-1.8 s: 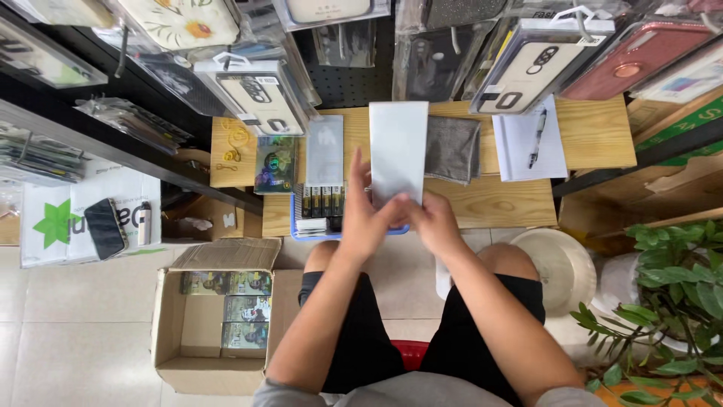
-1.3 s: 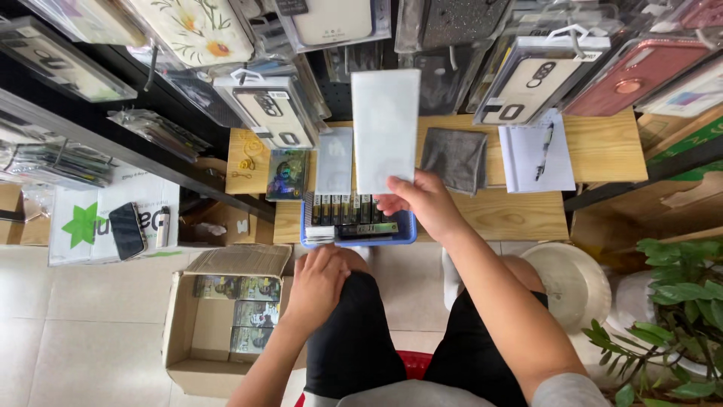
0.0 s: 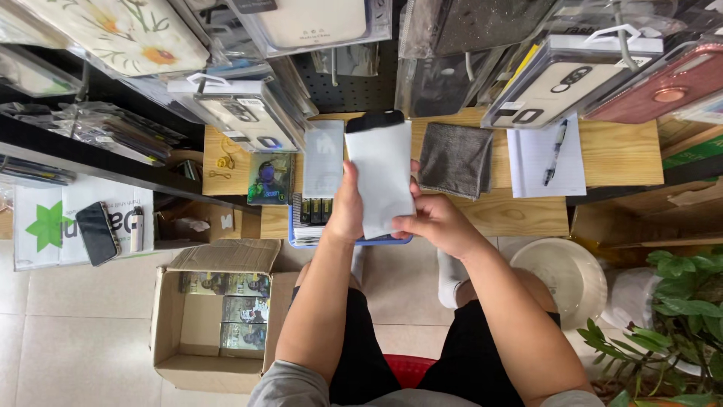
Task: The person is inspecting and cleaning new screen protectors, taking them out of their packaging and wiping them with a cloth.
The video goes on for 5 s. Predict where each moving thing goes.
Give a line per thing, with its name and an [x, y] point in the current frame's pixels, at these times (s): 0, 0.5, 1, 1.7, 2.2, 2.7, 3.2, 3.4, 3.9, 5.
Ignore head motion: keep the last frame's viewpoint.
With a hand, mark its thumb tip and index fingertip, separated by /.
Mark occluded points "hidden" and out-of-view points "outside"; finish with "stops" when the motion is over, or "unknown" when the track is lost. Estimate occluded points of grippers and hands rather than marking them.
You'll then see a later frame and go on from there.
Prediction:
white paper sleeve: [380, 181] [437, 226] [454, 238] [426, 229] [383, 155] [397, 150] [390, 145] stops
black screen protector: [376, 121] [454, 181] [471, 180] [480, 187] [472, 187] [462, 192] [431, 204] [418, 190] [401, 193] [412, 194]
left hand: [354, 155]/[410, 162] [410, 199]/[454, 222] [418, 198]/[480, 241] [418, 206]/[437, 210] [375, 172]/[353, 135] [400, 163]/[405, 166] [403, 177]/[450, 178] [388, 170]/[439, 177] [370, 170]/[428, 180] [390, 172]/[436, 179]
right hand: [391, 221]/[393, 222] [490, 184]/[442, 146] [519, 174]/[478, 132] [547, 147]/[517, 122] [533, 146]/[504, 124] [519, 143]/[487, 126] [471, 155]/[441, 142] [467, 159]/[451, 131] [458, 157]/[465, 183] [435, 196]/[442, 140]

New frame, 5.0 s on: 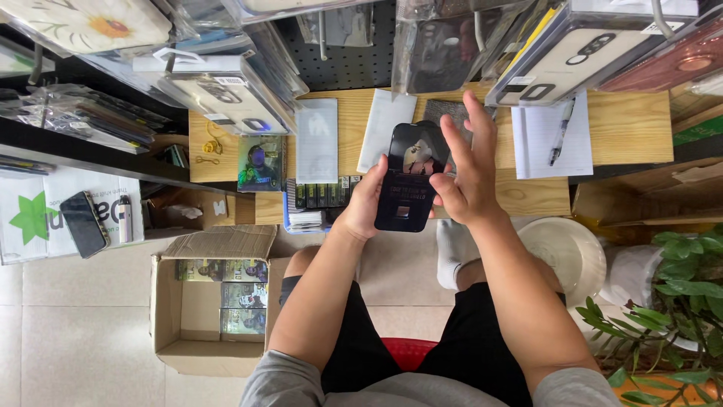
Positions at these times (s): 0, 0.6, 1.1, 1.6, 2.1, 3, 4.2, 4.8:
black screen protector: [411, 176] [394, 167] [362, 149] [363, 152] [400, 175] [387, 164] [411, 179] [411, 173]
left hand: [386, 153]/[436, 160] [367, 144]/[417, 149] [322, 130]/[387, 124] [324, 130]/[390, 126] [373, 145]/[428, 161] [361, 136]/[405, 137] [392, 155]/[429, 160] [398, 159]/[424, 148]
right hand: [436, 179]/[444, 117] [397, 205]/[387, 153] [356, 240]/[341, 201] [377, 235]/[356, 197] [433, 187]/[421, 135] [382, 220]/[360, 181] [420, 179]/[416, 127] [416, 179]/[423, 122]

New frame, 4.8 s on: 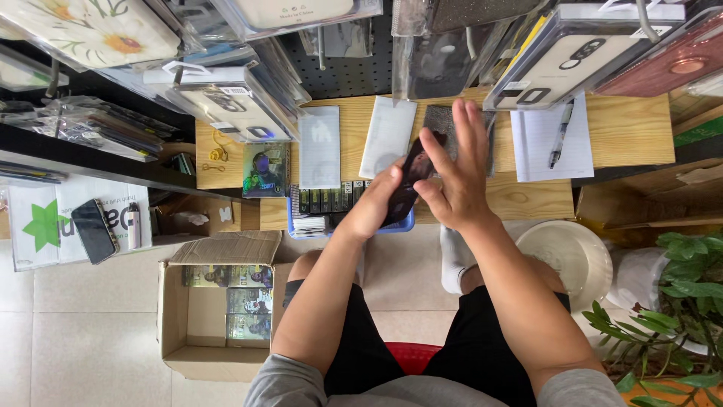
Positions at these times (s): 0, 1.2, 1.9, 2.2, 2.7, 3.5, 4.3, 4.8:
black screen protector: [411, 179] [384, 167] [354, 148] [352, 147] [362, 148] [354, 150] [369, 151] [360, 151]
left hand: [398, 165]/[423, 154] [362, 144]/[392, 143] [333, 135]/[355, 121] [320, 135]/[339, 112] [331, 133]/[362, 120] [316, 134]/[328, 115] [334, 137]/[333, 118] [334, 134]/[329, 115]
right hand: [415, 185]/[420, 129] [418, 217]/[400, 157] [405, 236]/[381, 187] [407, 234]/[381, 186] [374, 233]/[364, 185] [396, 213]/[396, 163] [388, 226]/[379, 182] [406, 220]/[396, 170]

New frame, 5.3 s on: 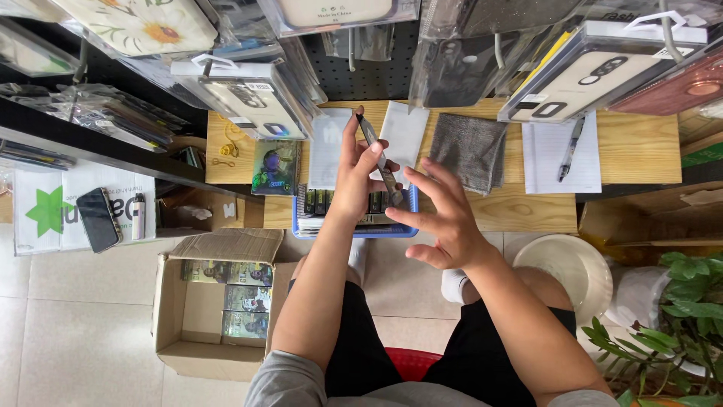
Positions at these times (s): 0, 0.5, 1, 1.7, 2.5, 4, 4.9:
black screen protector: [380, 161] [410, 193] [423, 198] [411, 188] [431, 191] [455, 193] [446, 196]
left hand: [377, 145]/[357, 115] [396, 162]/[414, 135] [437, 201]/[430, 146] [395, 152]/[400, 129] [443, 214]/[418, 134] [424, 175]/[428, 156] [414, 170]/[448, 182]
right hand: [408, 259]/[387, 215] [434, 218]/[404, 182] [452, 194]/[433, 148] [426, 212]/[402, 188] [466, 188]/[433, 153] [498, 158]/[449, 135] [494, 164]/[458, 131]

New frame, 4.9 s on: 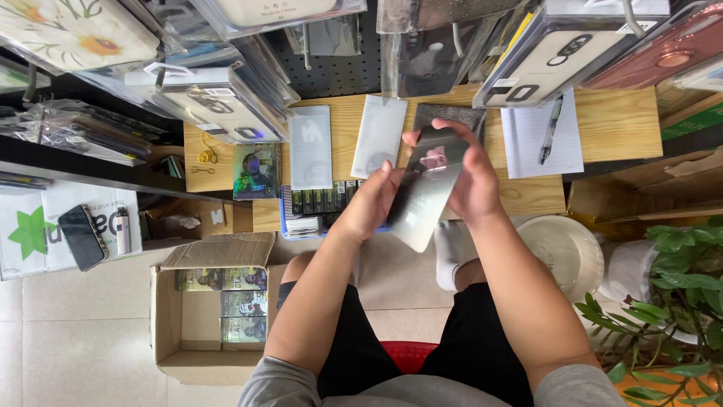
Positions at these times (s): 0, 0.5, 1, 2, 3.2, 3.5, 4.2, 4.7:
black screen protector: [427, 188] [422, 213] [357, 174] [399, 179] [411, 177] [412, 177] [397, 174] [372, 165]
grey cleaning cloth: [451, 120] [451, 120] [446, 145] [446, 147] [449, 145] [451, 144] [449, 140] [450, 154]
left hand: [393, 164]/[429, 173] [383, 177]/[449, 198] [318, 161]/[390, 142] [399, 150]/[413, 161] [406, 147]/[417, 159] [406, 148]/[418, 158] [387, 145]/[404, 155] [352, 132]/[373, 140]
right hand: [470, 153]/[433, 122] [472, 170]/[421, 145] [471, 144]/[486, 130] [470, 152]/[478, 148] [467, 148]/[484, 138] [469, 144]/[487, 125] [433, 171]/[431, 167] [471, 136]/[470, 133]

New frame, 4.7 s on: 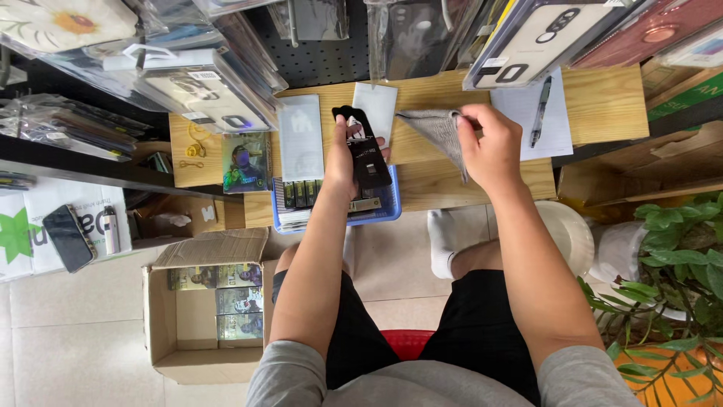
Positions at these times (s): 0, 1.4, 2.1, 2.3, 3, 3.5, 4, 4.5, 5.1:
black screen protector: [363, 149] [367, 115] stops
grey cleaning cloth: [442, 133] [419, 165] [415, 136] [418, 134] [426, 133] [431, 143] [401, 145] [392, 149] [404, 157]
left hand: [341, 117]/[363, 126] [402, 151]/[406, 153] [310, 135]/[319, 128] [317, 135]/[329, 121] [331, 129]/[333, 125] [362, 151]/[367, 144] [326, 139]/[327, 135] [325, 145]/[326, 134] [313, 151]/[313, 150]
right hand: [462, 118]/[460, 114] [430, 142]/[433, 141] [508, 97]/[512, 98] [512, 96]/[516, 96] [516, 94]/[518, 95] [524, 98]/[523, 99] [467, 137]/[476, 118] [461, 144]/[462, 131] [496, 137]/[501, 128]

